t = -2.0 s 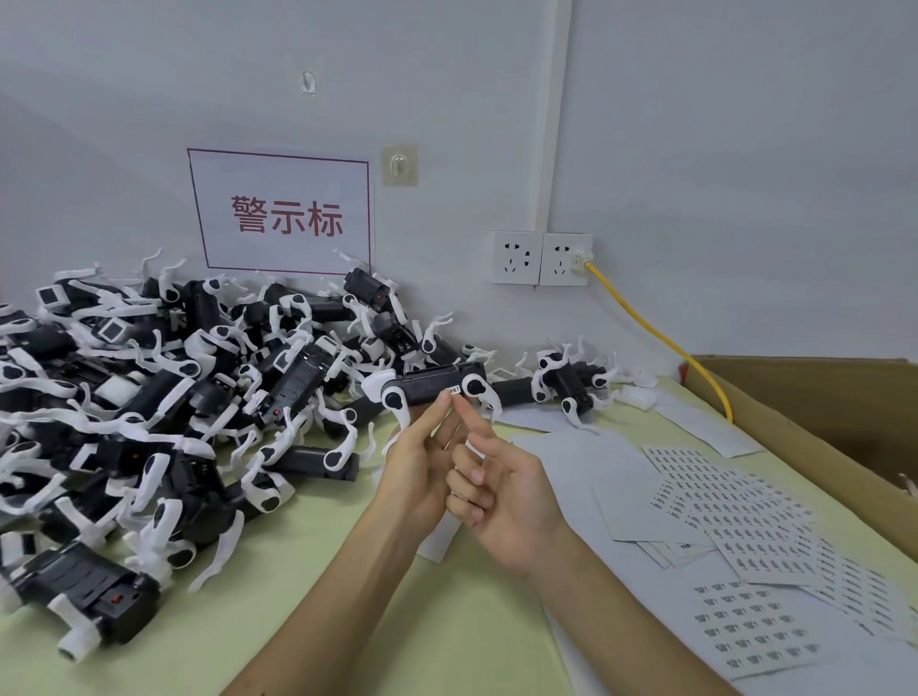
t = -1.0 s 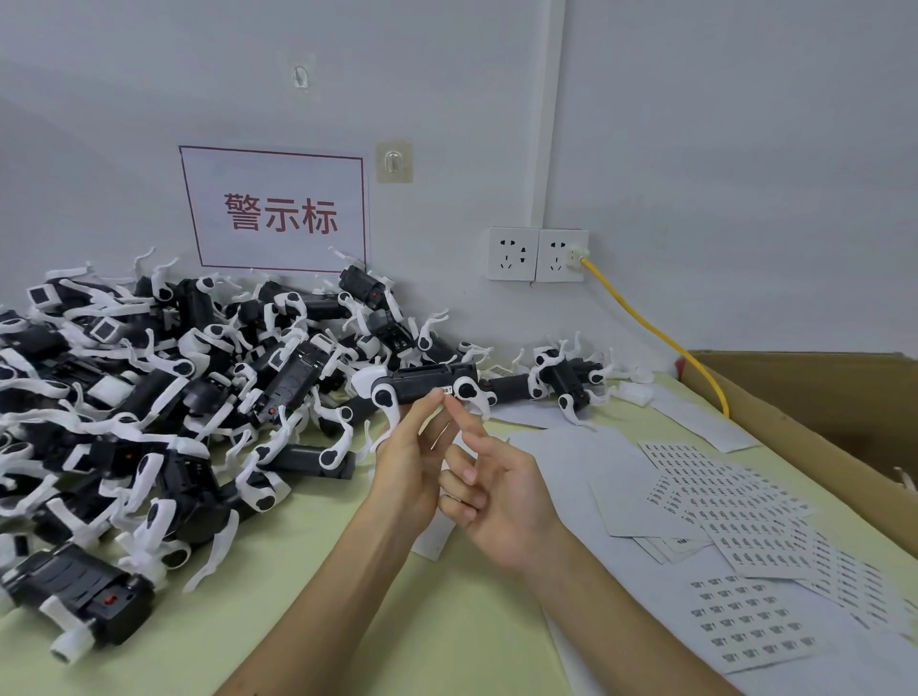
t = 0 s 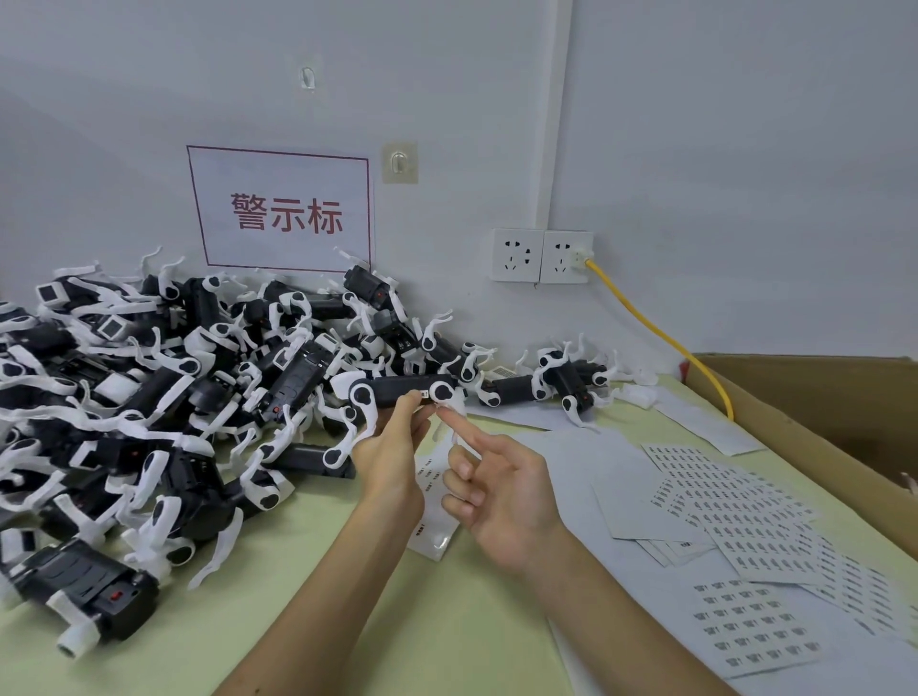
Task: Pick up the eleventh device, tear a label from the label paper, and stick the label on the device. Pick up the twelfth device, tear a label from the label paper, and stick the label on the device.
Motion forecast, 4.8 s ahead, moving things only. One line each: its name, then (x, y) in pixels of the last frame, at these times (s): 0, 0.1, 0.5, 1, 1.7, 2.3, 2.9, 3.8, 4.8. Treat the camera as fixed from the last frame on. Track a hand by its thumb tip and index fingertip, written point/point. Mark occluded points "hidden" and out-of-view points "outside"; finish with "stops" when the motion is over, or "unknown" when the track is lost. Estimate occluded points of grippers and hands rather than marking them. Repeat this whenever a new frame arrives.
black and white robot dog device: (397, 389) (397, 387) (424, 384) (452, 384) (525, 398) hidden hidden hidden hidden
black and white robot dog device: (307, 459) (307, 459) (307, 459) (307, 459) (307, 459) (317, 446) (468, 428) (485, 399) (504, 436)
left hand: (419, 394)/(419, 410) (417, 392)/(417, 404) (446, 391)/(442, 415) (444, 386)/(474, 407) (410, 416)/(431, 418) (369, 408)/(380, 398) (446, 398)/(454, 385) (466, 406)/(492, 415) (496, 418)/(523, 437)
right hand: (465, 439)/(432, 411) (468, 436)/(436, 411) (508, 411)/(481, 403) (472, 408)/(475, 387) (552, 397)/(538, 417) (564, 393)/(561, 376) (476, 438)/(490, 408) (514, 400)/(509, 419) (508, 395)/(504, 414)

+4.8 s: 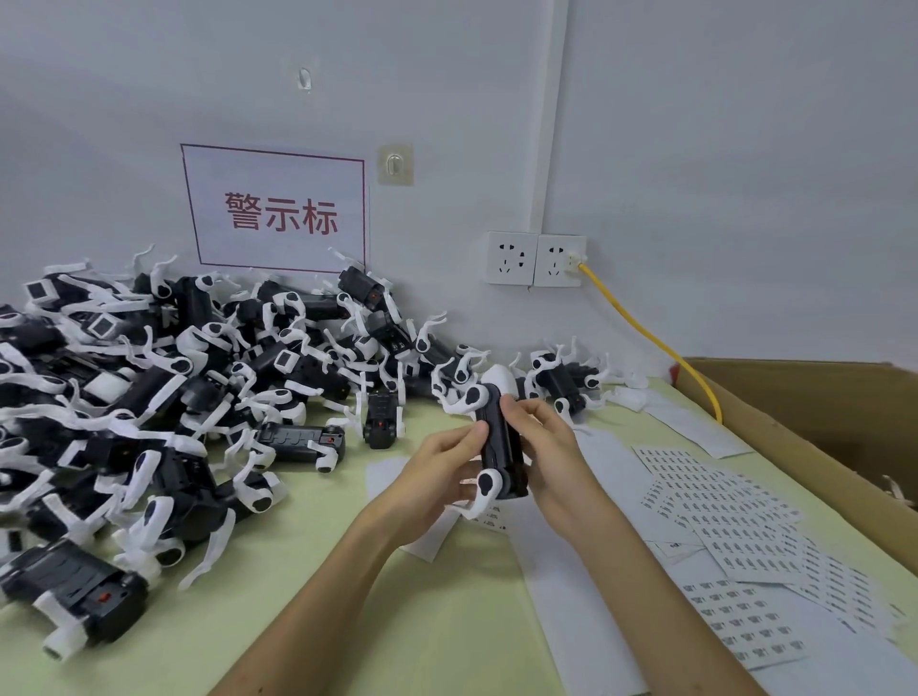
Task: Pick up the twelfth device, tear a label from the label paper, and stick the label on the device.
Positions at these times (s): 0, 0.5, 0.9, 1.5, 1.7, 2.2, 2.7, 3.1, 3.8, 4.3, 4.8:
black and white robot dog device: (498, 438) (461, 421) (412, 405) (412, 422) stops
white label sheet: (435, 528) (435, 528) (435, 528) (432, 501) (431, 504) (438, 510) (439, 512) (434, 514) (438, 507) stops
left hand: (490, 419)/(516, 439) (445, 394)/(488, 406) (417, 385)/(442, 395) (414, 396)/(435, 420) (413, 397)/(437, 421) (408, 398)/(429, 409) (407, 403)/(425, 415) (407, 402)/(408, 405) (408, 404)/(426, 419) (409, 404)/(424, 418) (408, 404)/(419, 415)
right hand: (501, 397)/(497, 415) (480, 418)/(472, 400) (474, 454)/(473, 442) (443, 472)/(464, 424) (447, 482)/(458, 444) (443, 505)/(446, 469) (466, 487)/(456, 497) (448, 511)/(444, 478) (455, 482)/(451, 478) (465, 472)/(457, 477) (467, 474)/(464, 477)

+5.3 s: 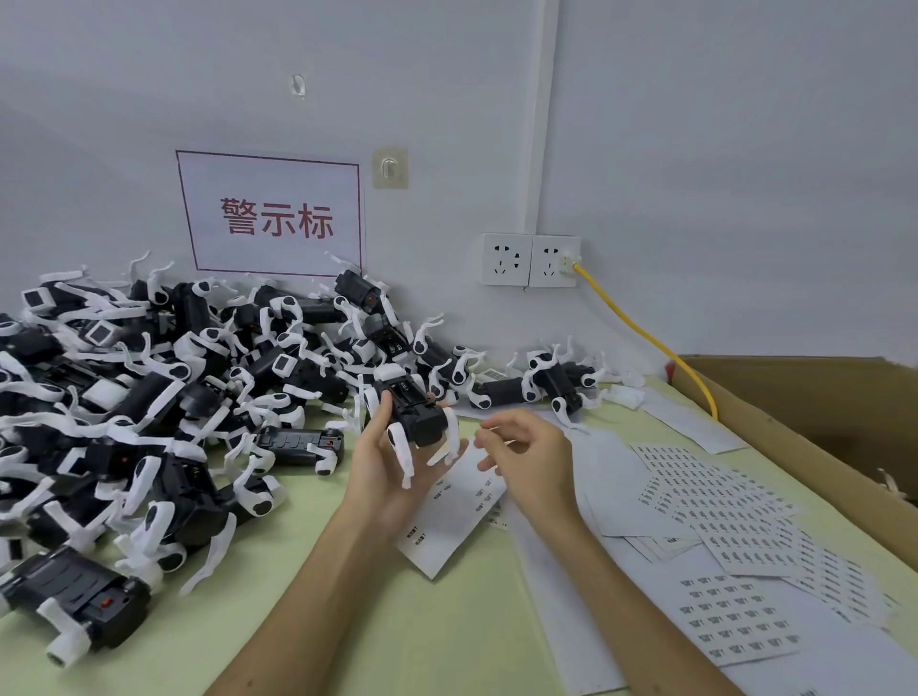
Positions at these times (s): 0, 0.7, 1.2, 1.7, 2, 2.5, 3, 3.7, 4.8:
black and white robot dog device: (413, 409) (403, 405) (428, 406) (466, 423) (473, 428) (472, 428) (418, 403) (418, 392) (414, 394)
small white label: (480, 428) (461, 435) hidden hidden hidden hidden (494, 393) (441, 394) (440, 396)
left hand: (399, 391)/(433, 426) (385, 387)/(428, 395) (413, 386)/(461, 449) (460, 408)/(479, 428) (466, 416)/(478, 437) (469, 415)/(488, 435) (438, 398)/(434, 409) (437, 394)/(464, 417) (444, 394)/(464, 424)
right hand: (482, 436)/(482, 429) (461, 439)/(466, 432) (468, 440)/(472, 453) (489, 463)/(481, 455) (482, 459)/(479, 450) (489, 457)/(482, 454) (508, 405)/(495, 395) (457, 432)/(438, 399) (457, 435)/(436, 403)

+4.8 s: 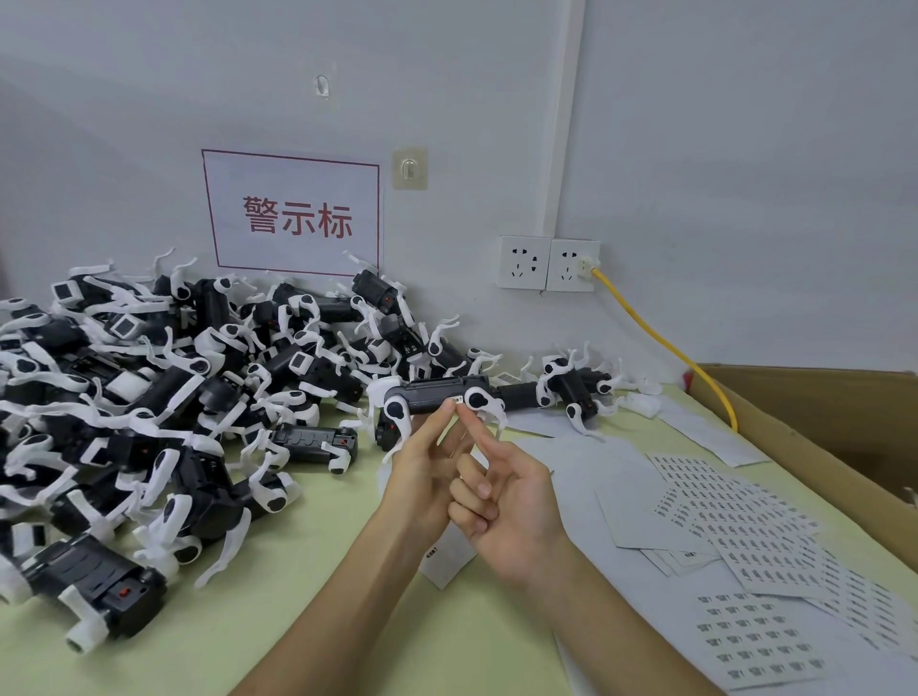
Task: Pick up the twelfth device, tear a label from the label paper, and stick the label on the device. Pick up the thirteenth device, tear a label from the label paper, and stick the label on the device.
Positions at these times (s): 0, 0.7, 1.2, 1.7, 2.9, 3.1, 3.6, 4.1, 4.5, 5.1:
black and white robot dog device: (430, 396) (429, 397) (422, 400) (399, 402) (455, 402) (459, 409) (717, 376) hidden hidden hidden
black and white robot dog device: (313, 443) (313, 443) (313, 443) (313, 443) (313, 443) (313, 443) (302, 445) (313, 442) (325, 390) (519, 404)
left hand: (460, 397)/(479, 428) (458, 399)/(474, 429) (451, 405)/(445, 420) (421, 406)/(419, 425) (444, 400)/(473, 406) (444, 410)/(470, 438) (363, 419)/(342, 405) (384, 422)/(375, 419) (372, 392)/(383, 400) (491, 436)/(494, 456)
right hand: (472, 438)/(452, 406) (472, 438)/(447, 409) (474, 438)/(443, 413) (480, 436)/(445, 411) (450, 444)/(476, 398) (452, 450)/(475, 412) (724, 398)/(694, 394) (640, 400)/(614, 389) (574, 403)/(555, 402) (518, 407)/(501, 427)

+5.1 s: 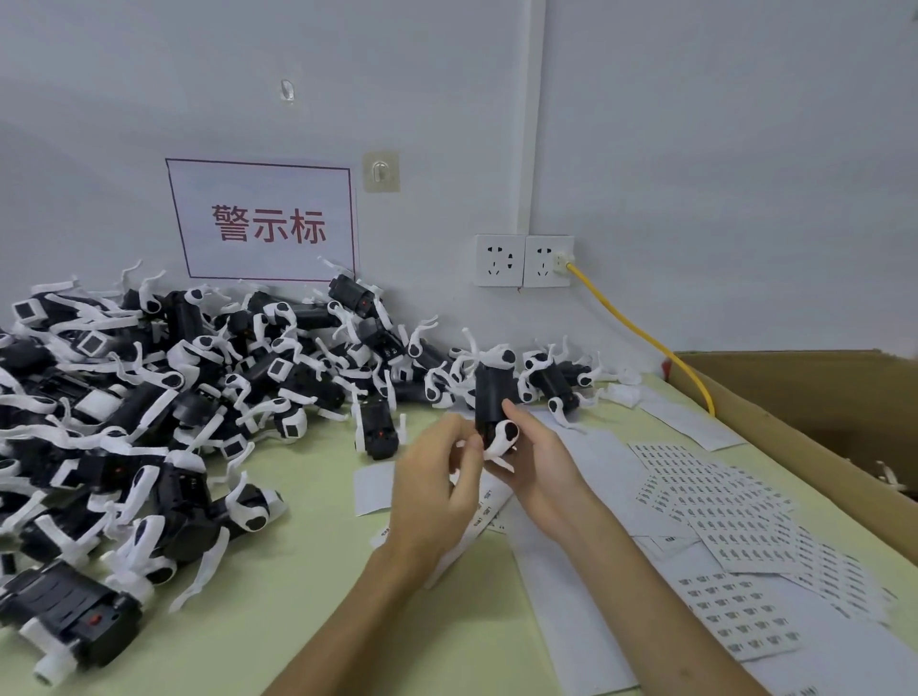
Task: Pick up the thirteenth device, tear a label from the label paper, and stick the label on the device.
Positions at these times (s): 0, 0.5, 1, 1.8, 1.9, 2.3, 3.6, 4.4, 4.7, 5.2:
black and white robot dog device: (493, 402) (473, 414) (483, 430) (455, 419) (452, 420) (419, 421) (408, 410) (409, 412) (416, 416) (431, 422)
white label sheet: (480, 512) (480, 512) (480, 512) (480, 512) (480, 512) (480, 512) (451, 476) (462, 463) (456, 465) (463, 461)
left hand: (469, 434)/(473, 455) (460, 413)/(494, 434) (469, 416)/(489, 445) (430, 398)/(479, 424) (427, 396)/(476, 416) (415, 401)/(439, 419) (409, 394)/(438, 400) (408, 394)/(444, 409) (416, 397)/(453, 419) (434, 401)/(470, 423)
right hand: (496, 405)/(481, 425) (464, 416)/(482, 404) (477, 406)/(479, 410) (473, 420)/(459, 407) (461, 433)/(456, 406) (481, 445)/(485, 422) (471, 435)/(482, 425) (480, 433)/(489, 412) (480, 430)/(483, 423) (494, 423)/(484, 430)

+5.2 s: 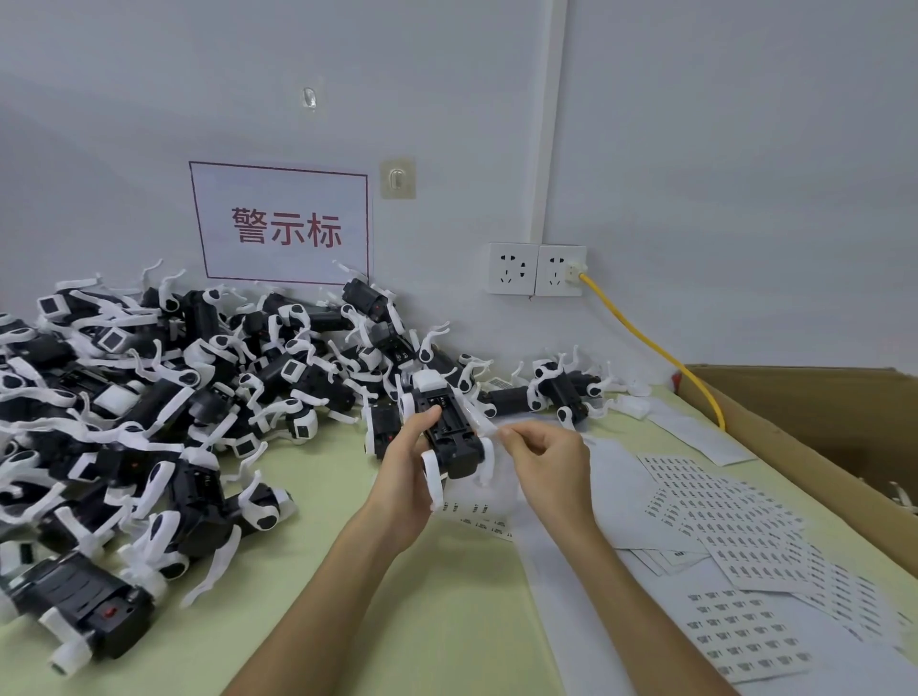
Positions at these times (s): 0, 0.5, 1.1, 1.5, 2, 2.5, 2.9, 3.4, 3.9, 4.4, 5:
black and white robot dog device: (446, 428) (429, 418) (456, 438) (458, 445) (451, 440) (454, 447) (442, 438) (464, 456) (454, 460) (427, 415) (442, 421)
white label sheet: (485, 468) (484, 463) (498, 456) (504, 457) (500, 461) (504, 457) (493, 460) (496, 482) (482, 472) (457, 491) (457, 491)
small white label: hidden hidden hidden hidden hidden hidden hidden hidden (534, 416) (520, 419) (504, 432)
left hand: (447, 406)/(482, 430) (430, 398)/(465, 420) (461, 426)/(484, 446) (459, 433)/(485, 450) (460, 426)/(478, 447) (468, 440)/(476, 460) (448, 424)/(472, 445) (469, 443)/(485, 468) (468, 434)/(464, 464) (435, 397)/(445, 419) (439, 397)/(468, 415)
right hand: (505, 431)/(494, 437) (499, 433)/(500, 421) (516, 430)/(506, 431) (523, 430)/(514, 433) (505, 429)/(506, 426) (519, 431)/(510, 436) (507, 441)/(501, 433) (512, 450)/(511, 457) (542, 421)/(533, 425) (530, 426)/(527, 400) (511, 428)/(507, 404)

